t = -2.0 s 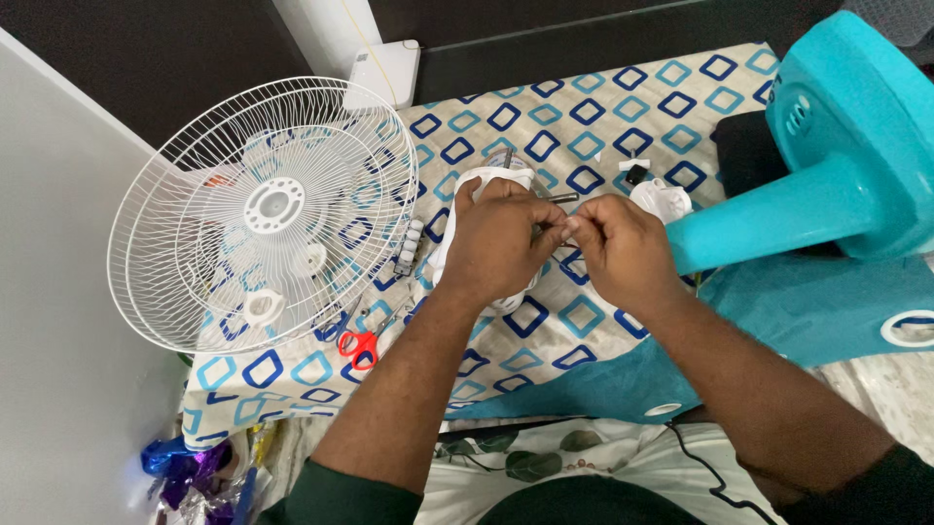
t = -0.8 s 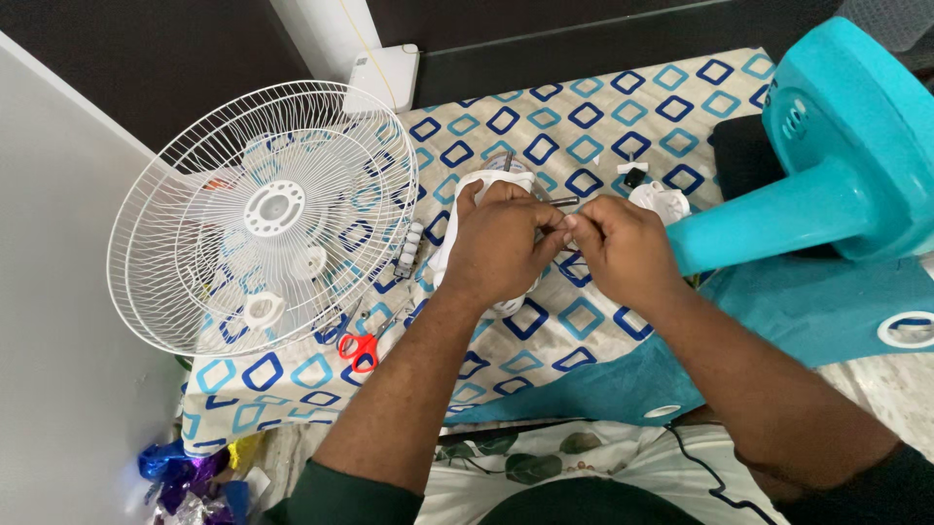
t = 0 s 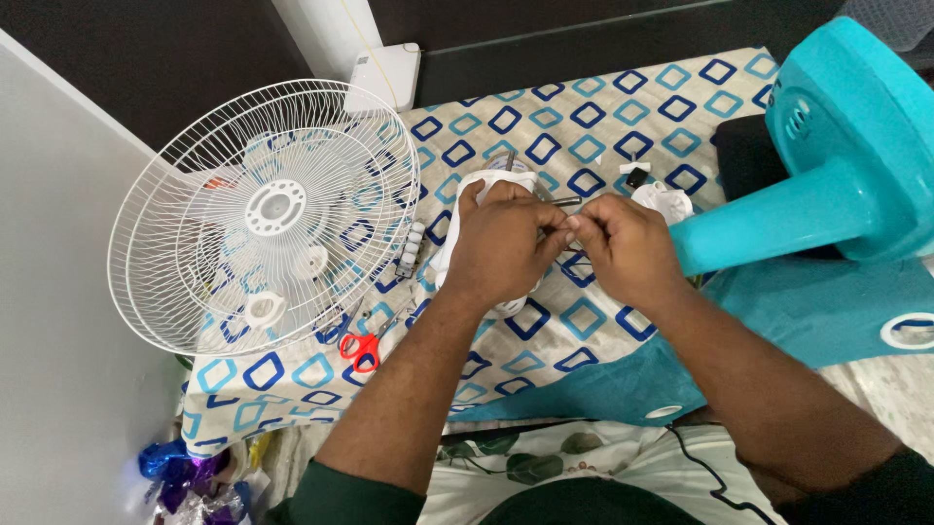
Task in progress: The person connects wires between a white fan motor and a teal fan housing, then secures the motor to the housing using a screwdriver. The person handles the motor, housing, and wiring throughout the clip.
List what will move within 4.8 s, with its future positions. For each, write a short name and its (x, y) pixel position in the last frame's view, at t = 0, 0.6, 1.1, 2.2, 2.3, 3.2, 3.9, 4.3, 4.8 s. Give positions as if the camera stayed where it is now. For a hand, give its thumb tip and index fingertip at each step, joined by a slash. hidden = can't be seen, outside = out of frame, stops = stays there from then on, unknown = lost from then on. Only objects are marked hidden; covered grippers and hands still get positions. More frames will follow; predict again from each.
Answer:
right hand: (571, 219)/(585, 226) (582, 227)/(586, 220) (572, 213)/(584, 227) (611, 179)/(611, 208) (604, 188)/(603, 197) (599, 184)/(594, 199) (569, 213)/(586, 232) (572, 227)/(583, 228) (564, 215)/(583, 226)

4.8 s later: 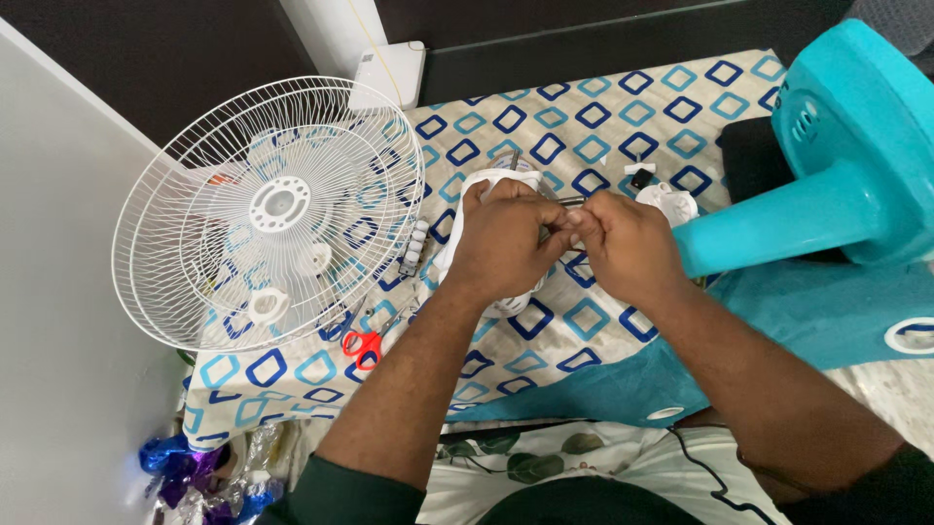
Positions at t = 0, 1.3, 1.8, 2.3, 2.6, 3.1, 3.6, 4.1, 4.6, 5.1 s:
white fan motor: (486, 239) (486, 239) (486, 239) (486, 239) (486, 239) (486, 239) (486, 239) (486, 239) (486, 239) (532, 243)
bundle of thin motor wires: (572, 239) (569, 249) (573, 249) (574, 253) (570, 253) (572, 256) (570, 256) (573, 254) (577, 252) (595, 268)
left hand: (578, 239)/(568, 237) (564, 264)/(573, 249) (574, 254)/(573, 246) (573, 255)/(574, 244) (571, 256)/(573, 246) (571, 272)/(579, 259) (575, 269)/(575, 259) (565, 276)/(582, 249) (481, 211)/(475, 198) (528, 318)/(482, 255)
right hand: (571, 215)/(589, 226) (585, 253)/(594, 248) (581, 250)/(591, 245) (573, 282)/(595, 272) (573, 280)/(582, 271) (582, 263)/(596, 262) (575, 255)/(593, 267) (630, 234)/(623, 265) (640, 274)/(660, 275) (590, 297)/(596, 259)

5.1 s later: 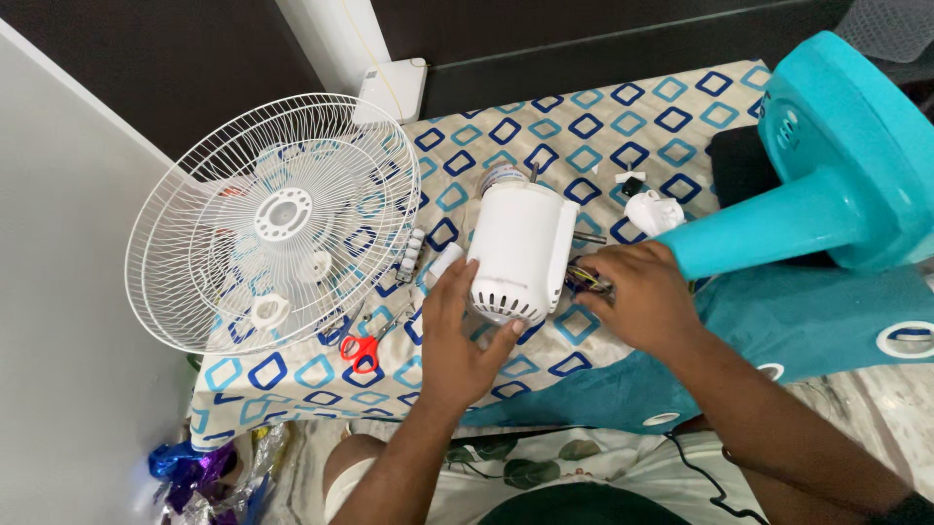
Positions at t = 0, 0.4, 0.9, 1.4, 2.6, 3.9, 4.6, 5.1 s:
white fan motor: (520, 252) (502, 251) (500, 252) (499, 249) (508, 255) (525, 239) stops
teal fan housing: (825, 187) (825, 187) (825, 187) (825, 187) (825, 187) (800, 187) (829, 210) (827, 211)
left hand: (517, 326)/(470, 264) (532, 333)/(447, 266) (531, 325)/(442, 272) (532, 321)/(442, 271) (531, 325)/(450, 274) (629, 293)/(629, 237) (626, 275)/(627, 230) (622, 310)/(635, 245)
right hand: (579, 305)/(585, 267) (597, 286)/(596, 275) (601, 271)/(607, 269) (587, 295)/(603, 235) (895, 267)/(925, 277) (860, 240)/(851, 223) (888, 250)/(871, 230) (884, 249)/(870, 238)

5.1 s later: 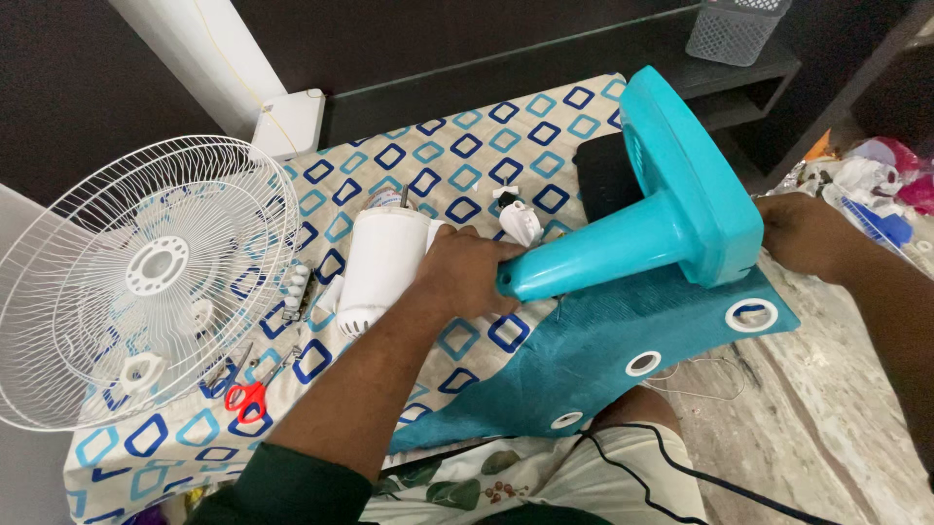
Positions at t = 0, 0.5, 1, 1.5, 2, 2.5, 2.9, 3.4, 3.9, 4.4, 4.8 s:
white fan motor: (387, 267) (387, 267) (390, 273) (373, 277) (359, 281) stops
white plastic neck joint: (521, 223) (521, 223) (521, 223) (522, 221) (499, 197) (489, 202) (495, 225) (483, 241) (465, 253) (470, 251) (506, 233)
left hand: (513, 321)/(522, 256) (497, 315)/(512, 251) (449, 244)/(463, 205) (424, 246)/(402, 206) (425, 258)/(417, 216) (425, 255)/(411, 214) stops
right hand: (746, 231)/(736, 222) (741, 247)/(734, 228) (845, 135)/(858, 115) (527, 238)/(550, 192) (509, 210)/(508, 205) (485, 235)/(504, 210) (475, 272)/(505, 210) (486, 239)/(485, 242) (466, 273)/(477, 254) (476, 258)/(483, 247) (513, 245)/(532, 214)

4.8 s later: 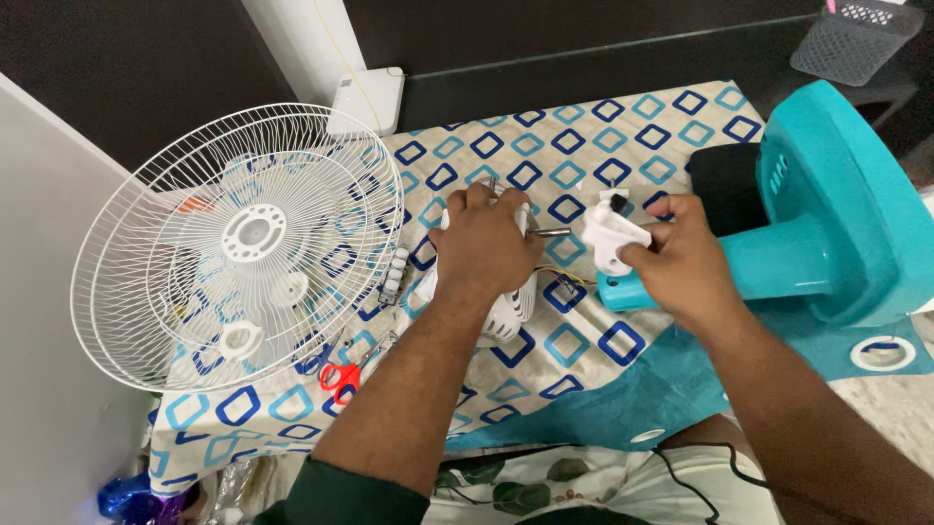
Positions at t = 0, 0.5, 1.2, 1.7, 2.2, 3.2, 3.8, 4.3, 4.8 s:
white plastic neck joint: (613, 236) (620, 221) (601, 207) (561, 234) (557, 246) stops
left hand: (537, 243)/(523, 201) (536, 244)/(522, 201) (537, 245)/(523, 202) (538, 259)/(528, 197) (545, 293)/(540, 201) (535, 292)/(547, 204) (539, 289)/(548, 223) stops
right hand: (620, 250)/(644, 220) (618, 205)/(637, 186) (600, 197)/(611, 176) (578, 251)/(577, 230) (586, 264)/(573, 252) (556, 274)/(573, 228) (664, 303)/(640, 246) (659, 291)/(644, 211) (673, 306)/(638, 243)

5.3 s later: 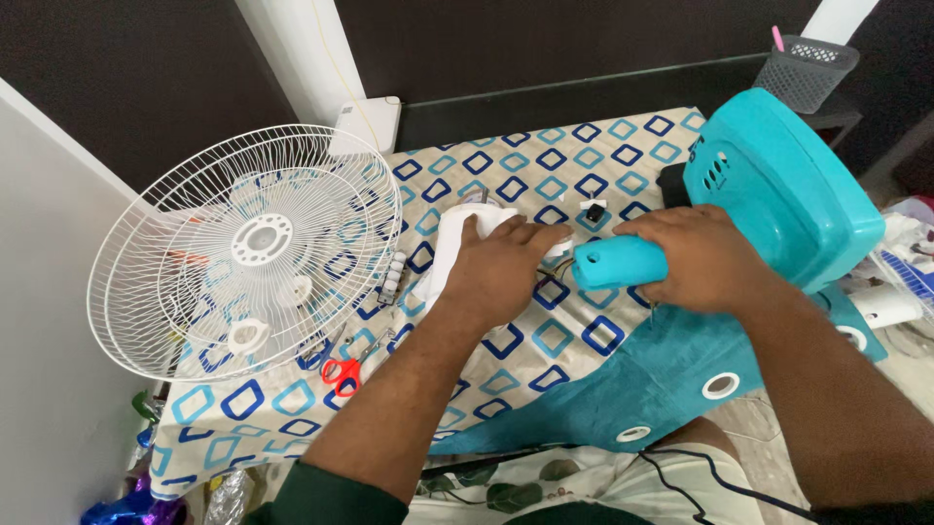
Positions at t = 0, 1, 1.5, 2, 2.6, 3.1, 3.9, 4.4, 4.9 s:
white fan motor: (470, 260) (473, 260) (471, 263) (470, 263) (469, 266) (467, 265) (495, 267) stops
teal fan housing: (747, 219) (734, 217) (742, 202) (744, 197) (730, 166) (736, 175) (742, 213) (732, 213) (732, 213)
white plastic neck joint: (558, 244) (558, 242) (554, 242) (554, 246) (549, 241) (545, 244) (568, 275) stops
bundle of thin motor wires: (556, 267) (565, 272) (568, 272) (571, 269) (560, 252) (573, 273) (577, 308) (563, 304) (574, 323)
left hand: (521, 264)/(564, 230) (562, 286)/(563, 271) (548, 284)/(557, 279) (551, 283)/(562, 279) (545, 266)/(548, 265) (555, 297)/(545, 288) (550, 336)/(555, 318) (573, 334)/(569, 296) (572, 341)/(566, 336)
right hand: (649, 300)/(616, 235) (643, 303)/(600, 234) (649, 279)/(624, 204) (642, 267)/(628, 204) (640, 236)/(617, 179) (647, 247)/(625, 188) (650, 302)/(633, 253) (636, 312)/(652, 296) (608, 332)/(616, 315)

